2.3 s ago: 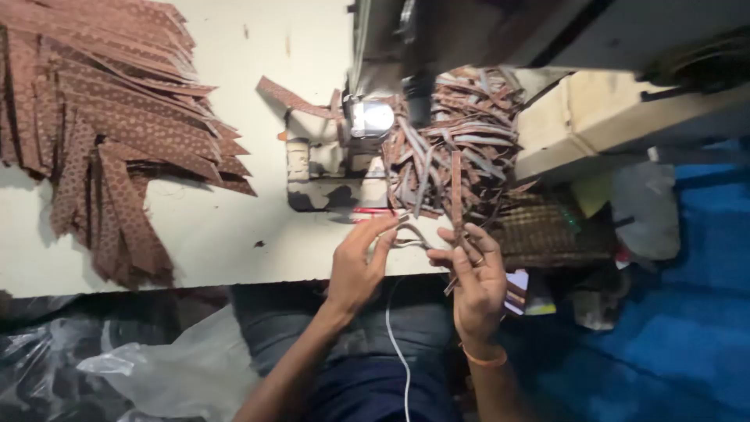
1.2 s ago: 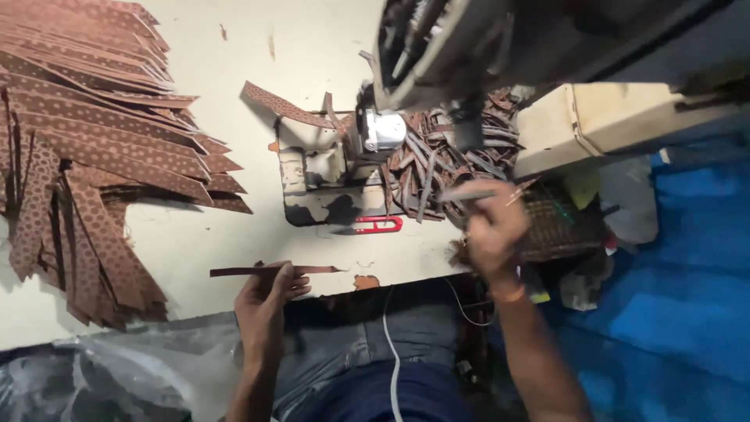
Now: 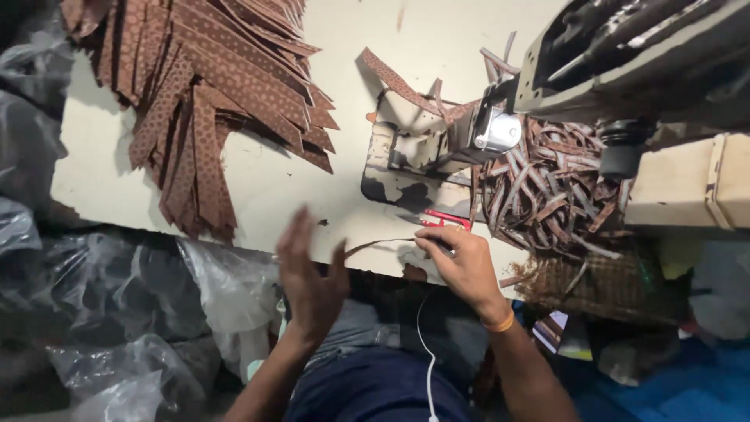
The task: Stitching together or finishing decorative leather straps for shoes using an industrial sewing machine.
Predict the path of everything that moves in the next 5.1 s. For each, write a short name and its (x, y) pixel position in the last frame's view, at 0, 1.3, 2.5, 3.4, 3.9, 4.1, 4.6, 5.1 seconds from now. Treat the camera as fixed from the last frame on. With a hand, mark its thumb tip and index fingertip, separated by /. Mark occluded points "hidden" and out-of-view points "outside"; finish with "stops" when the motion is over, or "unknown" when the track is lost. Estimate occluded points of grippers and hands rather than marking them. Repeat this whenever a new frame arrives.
red thread snips: (438, 219) (390, 241) (453, 228) stops
narrow brown leather strip: (381, 243) (366, 232) (419, 204) (437, 242) (443, 244) (429, 254) (449, 275) (451, 290)
V-shaped dotted leather piece: hidden hidden (167, 64) (449, 276) (457, 274) (447, 255) (457, 293) (458, 320)
left hand: (347, 239)/(320, 209) (355, 240)/(344, 235) (184, 65)/(161, 52) (423, 263)/(427, 246) (436, 262)/(439, 253) (426, 247)/(429, 239) (433, 292)/(444, 278) (439, 319)/(442, 300)
right hand: (422, 243)/(420, 231) (395, 257)/(396, 248) (420, 236)/(413, 230) (440, 285)/(431, 262) (438, 289)/(429, 276) (433, 305)/(429, 296) (461, 281)/(459, 273) (462, 291)/(458, 282)

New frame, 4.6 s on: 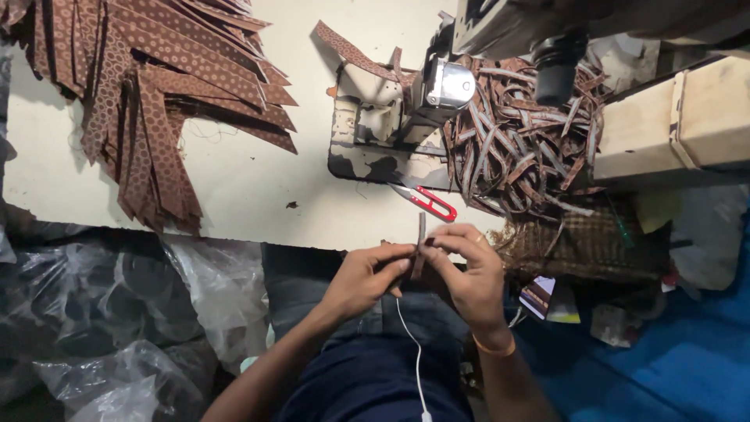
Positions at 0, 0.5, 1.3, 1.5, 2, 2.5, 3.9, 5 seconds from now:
narrow brown leather strip: (420, 246) (424, 262) (426, 264) (425, 260) (424, 254) (412, 222) (400, 93) (415, 98)
V-shaped dotted leather piece: (429, 264) (432, 291) (429, 299) (428, 297) (428, 289) (398, 238) (432, 92) (445, 74)
left hand: (406, 265)/(418, 250) (414, 292)/(417, 273) (418, 296)/(409, 284) (417, 292)/(407, 282) (415, 283)/(407, 274) (404, 242)/(385, 216) (420, 76)/(398, 52) (423, 79)/(411, 36)
right hand: (430, 250)/(428, 242) (432, 260)/(428, 251) (435, 245)/(449, 230) (434, 241)/(449, 225) (433, 231)/(448, 221) (418, 261)/(425, 237) (427, 109)/(439, 57) (445, 95)/(463, 62)

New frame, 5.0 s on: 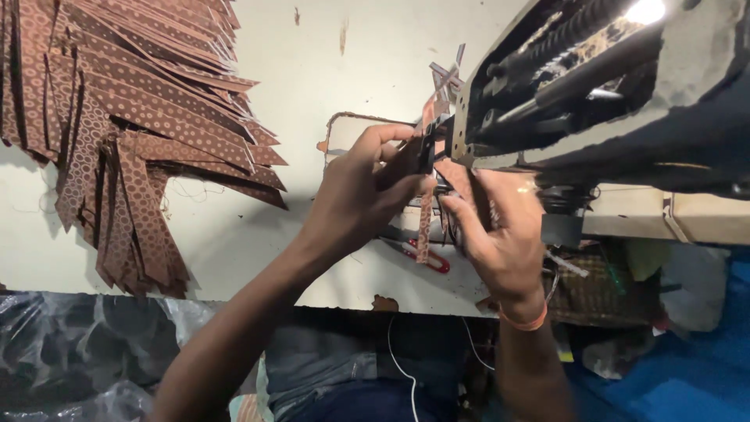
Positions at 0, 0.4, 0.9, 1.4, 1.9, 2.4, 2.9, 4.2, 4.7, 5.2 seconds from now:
red thread snips: (427, 258) (427, 258) (427, 254) (427, 249) (382, 196) (398, 217) (387, 236) (405, 236) stops
V-shaped leather strap with cross strip: (431, 108) (431, 108) (431, 108) (388, 173) (372, 162) (307, 203) (387, 33) stops
narrow brown leather strip: (424, 217) (463, 182) (463, 182) (463, 182) (463, 182) (463, 182) hidden (424, 105) (375, 120) (375, 120)
V-shaped dotted leather piece: (451, 176) (425, 187) (427, 195) (429, 214) (429, 214) (429, 214) (442, 188) (416, 120) (390, 134) (377, 157)
left hand: (429, 182)/(415, 138) (427, 220)/(402, 167) (419, 223)/(401, 178) (368, 202)/(370, 180) (343, 201)/(338, 178) (270, 237)/(266, 212) (411, 172)/(416, 172) (414, 129)/(419, 149) (360, 137)/(377, 152) (486, 266)/(496, 243)
right hand: (451, 194)/(470, 165) (423, 259)/(430, 242) (413, 262)/(413, 251) (432, 273)/(420, 271) (396, 208)/(380, 238) (405, 230)/(387, 242) (390, 254)/(402, 234) unknown

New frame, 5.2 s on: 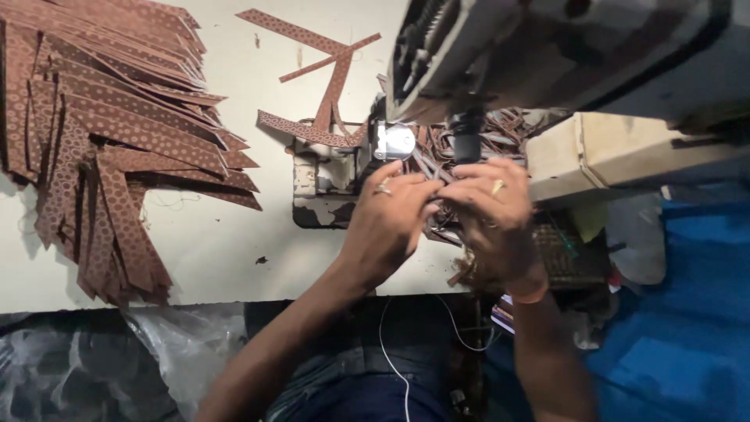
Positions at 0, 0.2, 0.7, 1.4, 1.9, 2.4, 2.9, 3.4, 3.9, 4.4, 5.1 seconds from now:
narrow brown leather strip: (443, 193) (423, 228) (368, 274) (322, 300) (319, 308) (312, 321) (314, 302) (310, 300) (318, 299) (354, 284) (357, 280)
V-shaped dotted leather piece: hidden hidden hidden hidden hidden hidden hidden hidden hidden (89, 178) (369, 306)
left hand: (429, 206)/(434, 184) (416, 237)/(413, 233) (343, 289)/(359, 276) (321, 309)/(324, 297) (307, 317)/(304, 311) (300, 324)/(305, 314) (319, 311)/(324, 308) (311, 298)/(323, 299) (309, 286)/(320, 290) (106, 192)/(79, 193) (346, 303)/(350, 287)
right hand: (455, 201)/(445, 191) (443, 212)/(436, 207) (543, 222)/(537, 220) (344, 309)/(327, 291) (341, 298)/(330, 296) (325, 317)/(307, 311) (337, 315)/(327, 323) (331, 319)/(317, 309) (332, 326)/(319, 309) (355, 298)/(348, 287) (365, 311)/(351, 308)

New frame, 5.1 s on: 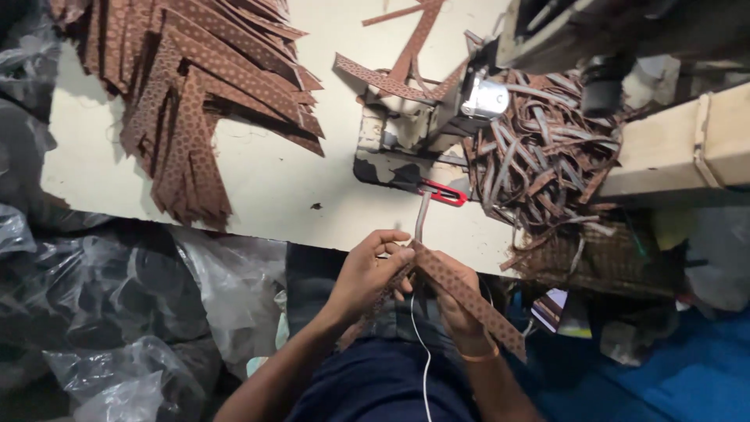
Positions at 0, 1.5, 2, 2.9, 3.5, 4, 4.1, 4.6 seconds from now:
narrow brown leather strip: (420, 232) (443, 257) (446, 261) (444, 217) (452, 123) (448, 112) (449, 114) (456, 115)
V-shaped dotted leather piece: (428, 260) (449, 289) (442, 289) (425, 230) (472, 118) (475, 113) (475, 105) (479, 90)
left hand: (405, 253)/(409, 239) (430, 289)/(433, 268) (430, 285)/(429, 278) (439, 235)/(420, 202) (470, 94)/(446, 79) (469, 89)/(449, 76) (465, 90)/(450, 72) (460, 85)/(462, 47)
right hand: (423, 264)/(407, 259) (448, 259)/(448, 251) (453, 249)/(468, 239) (447, 253)/(457, 228) (469, 126)/(488, 87) (471, 114)/(488, 76) (472, 110)/(490, 71) (479, 95)/(492, 70)

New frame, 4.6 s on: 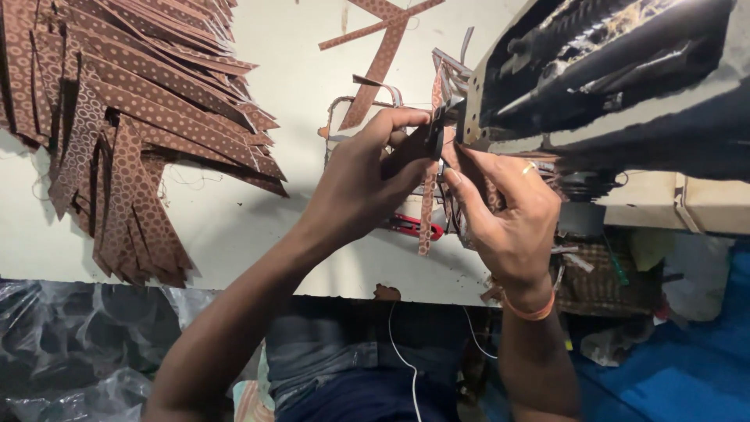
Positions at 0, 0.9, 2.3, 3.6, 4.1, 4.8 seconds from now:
red thread snips: (410, 226) hidden (401, 210) hidden (410, 243) (410, 243)
V-shaped dotted leather piece: (438, 94) (438, 94) (264, 231) hidden hidden hidden
narrow brown leather strip: (427, 205) (468, 174) (468, 174) (428, 120) (441, 113) (403, 87)
V-shaped dotted leather piece: (451, 158) (433, 178) (442, 177) (414, 123) (426, 118) (398, 102)
left hand: (429, 163)/(428, 119) (440, 199)/(428, 140) (258, 247)/(249, 226) (426, 179)/(423, 142) (425, 167)/(424, 135) (369, 87)/(382, 105)
right hand: (451, 173)/(463, 146) (395, 253)/(409, 219) (402, 218)/(380, 220) (396, 247)/(396, 236) (656, 278)/(677, 258) (701, 230)/(739, 207)

